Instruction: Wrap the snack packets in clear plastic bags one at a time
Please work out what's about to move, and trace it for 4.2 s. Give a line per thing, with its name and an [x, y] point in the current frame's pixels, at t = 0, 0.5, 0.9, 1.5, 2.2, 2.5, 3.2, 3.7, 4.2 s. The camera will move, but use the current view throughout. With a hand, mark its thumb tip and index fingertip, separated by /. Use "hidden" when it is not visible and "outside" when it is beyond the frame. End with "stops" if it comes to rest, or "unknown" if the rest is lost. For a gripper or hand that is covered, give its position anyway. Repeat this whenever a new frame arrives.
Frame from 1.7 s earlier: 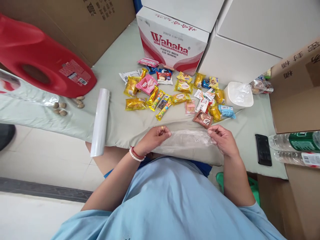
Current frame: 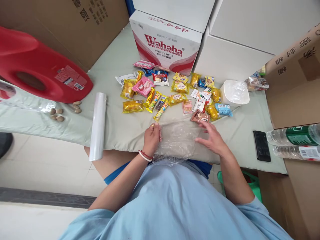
pink snack packet: [143, 86] [143, 86] [143, 86] [143, 86] [143, 86] [145, 82] [164, 133] stops
pink snack packet: [144, 65] [144, 65] [144, 65] [144, 65] [144, 65] [144, 65] [144, 65] [144, 56] [173, 131]
left hand: [159, 122]/[161, 130] [141, 120]/[146, 124] [162, 133]/[164, 127] [160, 134]/[159, 122] [160, 134]/[159, 122] unknown
right hand: [194, 139]/[197, 122] [194, 124]/[196, 125] [193, 130]/[196, 132] [182, 107]/[176, 99] [155, 96]/[158, 84] [150, 87]/[150, 84] [174, 100]/[177, 103] [148, 60]/[151, 60] [177, 139]/[173, 132]

